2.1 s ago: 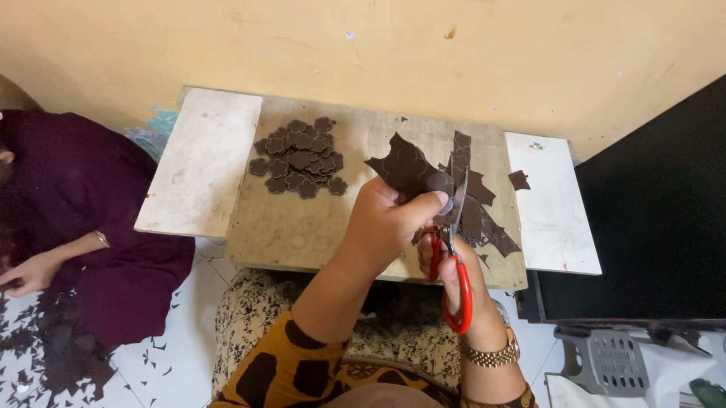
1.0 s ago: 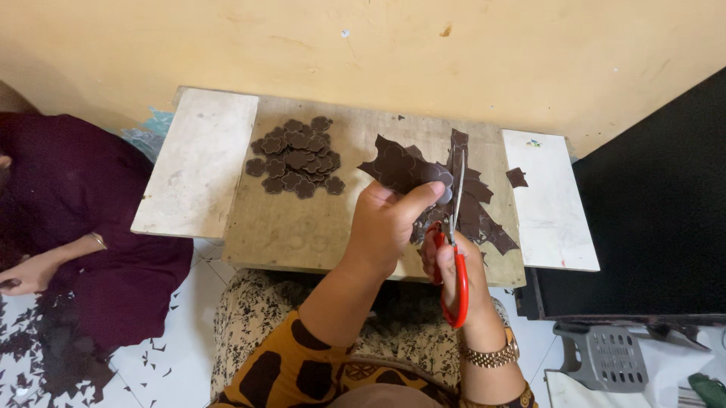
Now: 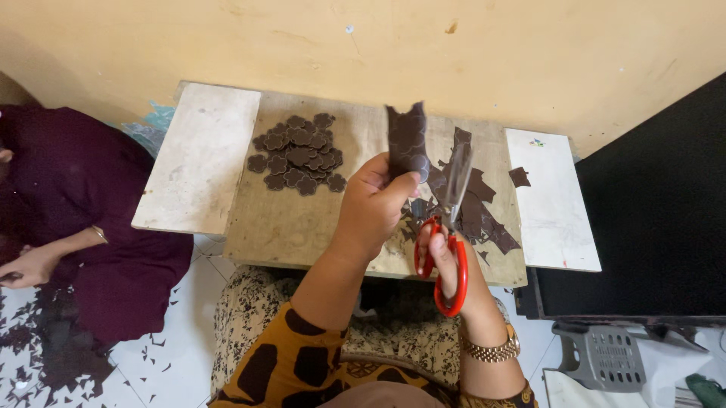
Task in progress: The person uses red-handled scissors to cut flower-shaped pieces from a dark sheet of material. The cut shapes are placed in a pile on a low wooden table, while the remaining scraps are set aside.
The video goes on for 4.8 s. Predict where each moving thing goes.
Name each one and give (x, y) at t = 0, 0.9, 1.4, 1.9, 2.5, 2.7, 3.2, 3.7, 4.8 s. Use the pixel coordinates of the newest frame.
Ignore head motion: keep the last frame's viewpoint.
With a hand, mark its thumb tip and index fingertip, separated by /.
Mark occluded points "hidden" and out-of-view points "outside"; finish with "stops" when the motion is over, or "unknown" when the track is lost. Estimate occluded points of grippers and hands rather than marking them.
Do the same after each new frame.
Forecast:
red-handled scissors: (446, 224) (460, 218) (406, 228) (392, 277) (378, 295) (378, 288) (386, 279) (385, 288) (405, 284)
dark sheet piece with flower outlines: (408, 145) (454, 137) (393, 150) (365, 152) (337, 167) (333, 166) (336, 165) (348, 162) (400, 185)
left hand: (414, 177)/(419, 169) (449, 168)/(448, 142) (384, 181)/(387, 151) (351, 198)/(353, 170) (343, 221)/(344, 220) (343, 216)/(348, 212) (350, 212)/(355, 205) (339, 206)/(343, 200) (381, 233)/(388, 235)
right hand: (437, 237)/(421, 251) (459, 231)/(441, 242) (401, 238)/(399, 251) (376, 318)/(376, 309) (371, 341)/(356, 324) (367, 325)/(355, 319) (371, 305)/(368, 317) (364, 308)/(370, 321) (393, 303)/(382, 315)

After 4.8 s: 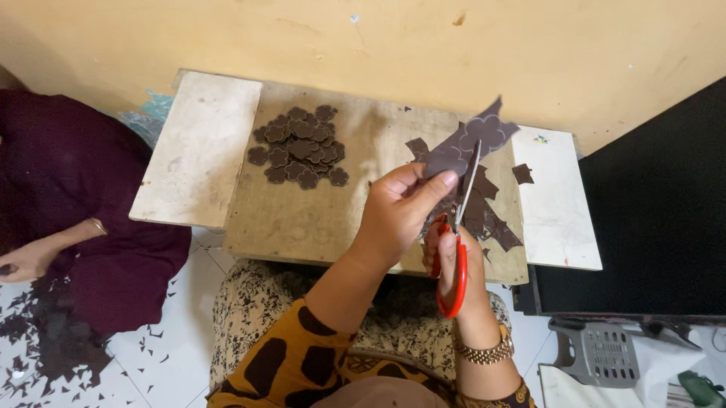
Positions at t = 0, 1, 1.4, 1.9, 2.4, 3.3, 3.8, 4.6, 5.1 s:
red-handled scissors: (455, 223) (450, 228) (448, 229) (444, 232) (449, 230) (453, 230) (447, 233) (439, 239) (438, 239)
dark sheet piece with flower outlines: (463, 147) (458, 152) (454, 153) (449, 156) (465, 158) (469, 169) (458, 180) (434, 187) (434, 189)
left hand: (448, 180)/(450, 183) (445, 181)/(444, 193) (445, 181)/(444, 194) (434, 183)/(431, 192) (444, 178)/(448, 183) (449, 190)/(451, 191) (436, 189)/(433, 199) (419, 193)/(416, 198) (419, 196)/(413, 204)
right hand: (450, 233)/(433, 250) (447, 244)/(421, 245) (446, 242)/(423, 248) (437, 245)/(427, 258) (443, 244)/(425, 253) (446, 244)/(430, 254) (444, 248)/(430, 259) (433, 256)/(428, 268) (436, 258)/(427, 270)

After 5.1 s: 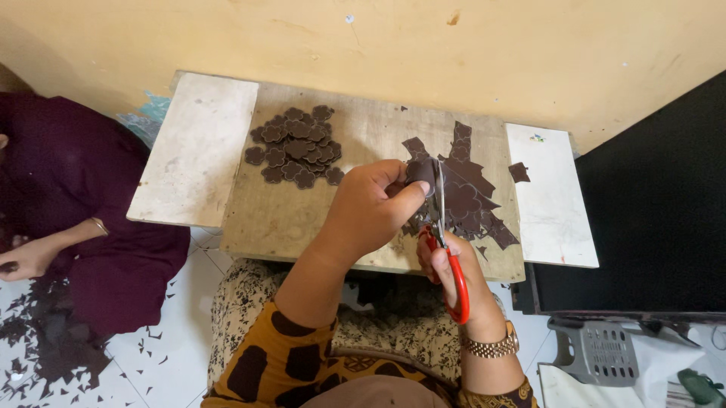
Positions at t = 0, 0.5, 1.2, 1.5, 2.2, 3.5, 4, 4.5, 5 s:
red-handled scissors: (440, 232) (442, 230) (447, 227) (446, 226) (449, 227) (460, 210) (446, 209) (428, 222) (433, 222)
dark sheet piece with flower outlines: (436, 181) (442, 179) (457, 165) (450, 168) (443, 177) (440, 149) (436, 138) (416, 165) (427, 166)
left hand: (421, 188)/(415, 197) (425, 182)/(423, 176) (436, 182)/(429, 186) (429, 180)/(422, 181) (431, 181)/(432, 182) (445, 158)/(441, 163) (438, 148)/(438, 146) (415, 175)/(417, 172) (425, 172)/(425, 171)
right hand: (439, 251)/(430, 265) (444, 250)/(427, 263) (444, 239)/(428, 254) (439, 242)/(430, 257) (446, 242)/(433, 256) (460, 227)/(440, 244) (443, 221)/(422, 236) (424, 233)/(413, 250) (431, 236)/(414, 243)

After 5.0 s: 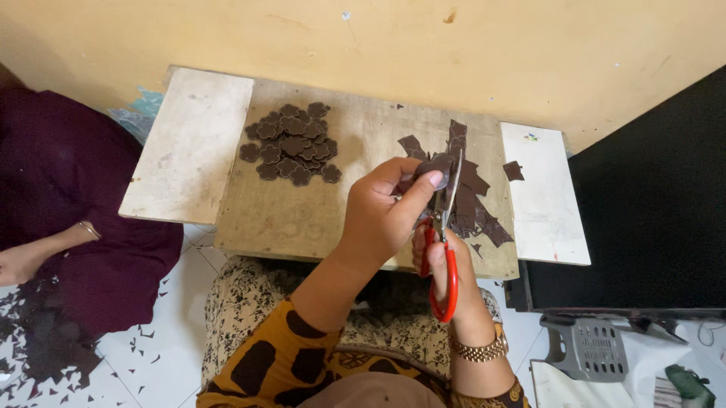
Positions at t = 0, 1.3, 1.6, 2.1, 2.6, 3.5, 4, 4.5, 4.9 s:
red-handled scissors: (440, 229) (448, 233) (453, 237) (453, 240) (450, 228) (440, 230) (455, 236) (450, 250) (449, 250)
dark sheet piece with flower outlines: (434, 171) (435, 188) (436, 192) (434, 190) (438, 179) (372, 170) (283, 146) hidden hidden
small dark sheet piece with flower outline: hidden hidden hidden hidden hidden (404, 167) (404, 167) (410, 191) (408, 194)
left hand: (432, 178)/(432, 176) (437, 195)/(440, 193) (437, 197)/(441, 196) (437, 195)/(440, 192) (441, 185)/(444, 181) (376, 176)/(369, 160) (395, 198)/(386, 174) (424, 201)/(411, 190) (413, 195)/(395, 166)
right hand: (439, 245)/(419, 251) (457, 254)/(423, 264) (460, 255)/(431, 266) (454, 259)/(430, 267) (445, 238)/(432, 258) (429, 233)/(424, 254) (444, 238)/(434, 261) (428, 251)/(424, 272) (428, 253)/(424, 272)

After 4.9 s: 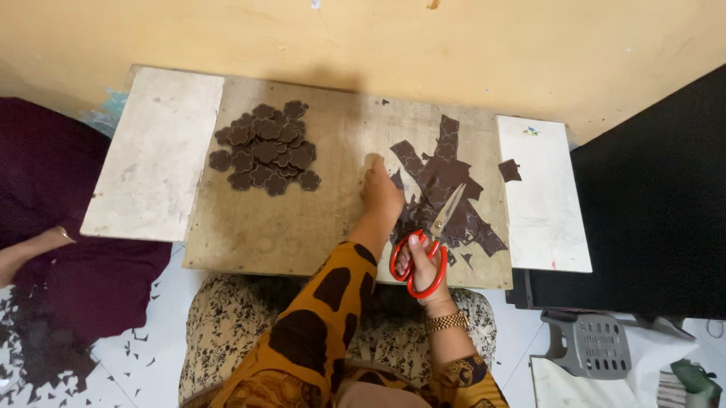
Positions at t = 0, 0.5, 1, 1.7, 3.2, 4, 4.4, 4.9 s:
red-handled scissors: (434, 232) (439, 221) (466, 189) (527, 154) (446, 222) stops
small dark sheet piece with flower outline: (396, 181) (400, 193) (413, 168) (455, 175) (425, 153) (435, 160) stops
left hand: (401, 182)/(384, 155) (397, 175)/(398, 170) (373, 134)/(381, 151) (416, 193)/(443, 177) (428, 168)/(424, 163) (438, 175)/(431, 171) (439, 174)/(432, 171) (443, 170)/(434, 171)
right hand: (414, 235)/(412, 253) (419, 222)/(417, 239) (446, 186)/(425, 198) (461, 170)/(478, 177) (418, 247)/(419, 239) (439, 250)/(418, 241) (438, 245)/(415, 240) (438, 244)/(421, 243)

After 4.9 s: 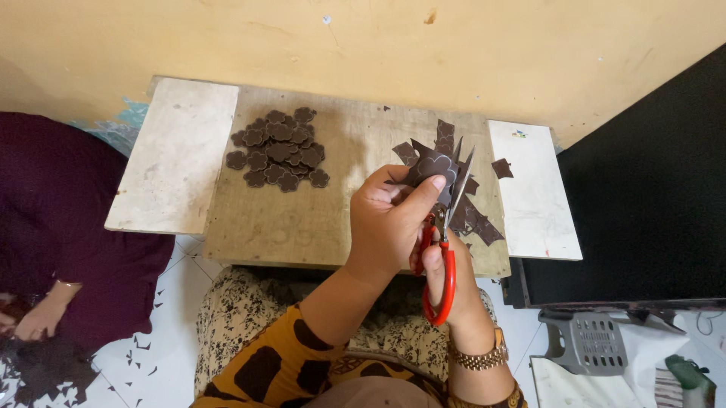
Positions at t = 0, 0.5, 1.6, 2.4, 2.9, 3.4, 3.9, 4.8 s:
red-handled scissors: (442, 227) (440, 225) (443, 237) (438, 242) (443, 244) (444, 242) (453, 241) (454, 240)
small dark sheet piece with flower outline: (432, 169) (427, 168) (425, 171) (424, 173) (424, 182) (433, 186) (438, 195) (444, 192)
left hand: (437, 180)/(428, 182) (431, 179)/(424, 179) (429, 187)/(424, 177) (421, 189)/(416, 160) (425, 197)/(418, 168) (432, 202)/(425, 194) (442, 211)/(444, 211) (452, 203)/(446, 215)
right hand: (433, 250)/(417, 251) (439, 244)/(420, 257) (440, 255)/(426, 264) (432, 261)/(425, 270) (440, 266)/(426, 269) (445, 270)/(418, 259) (456, 263)/(419, 244) (453, 259)/(419, 254)

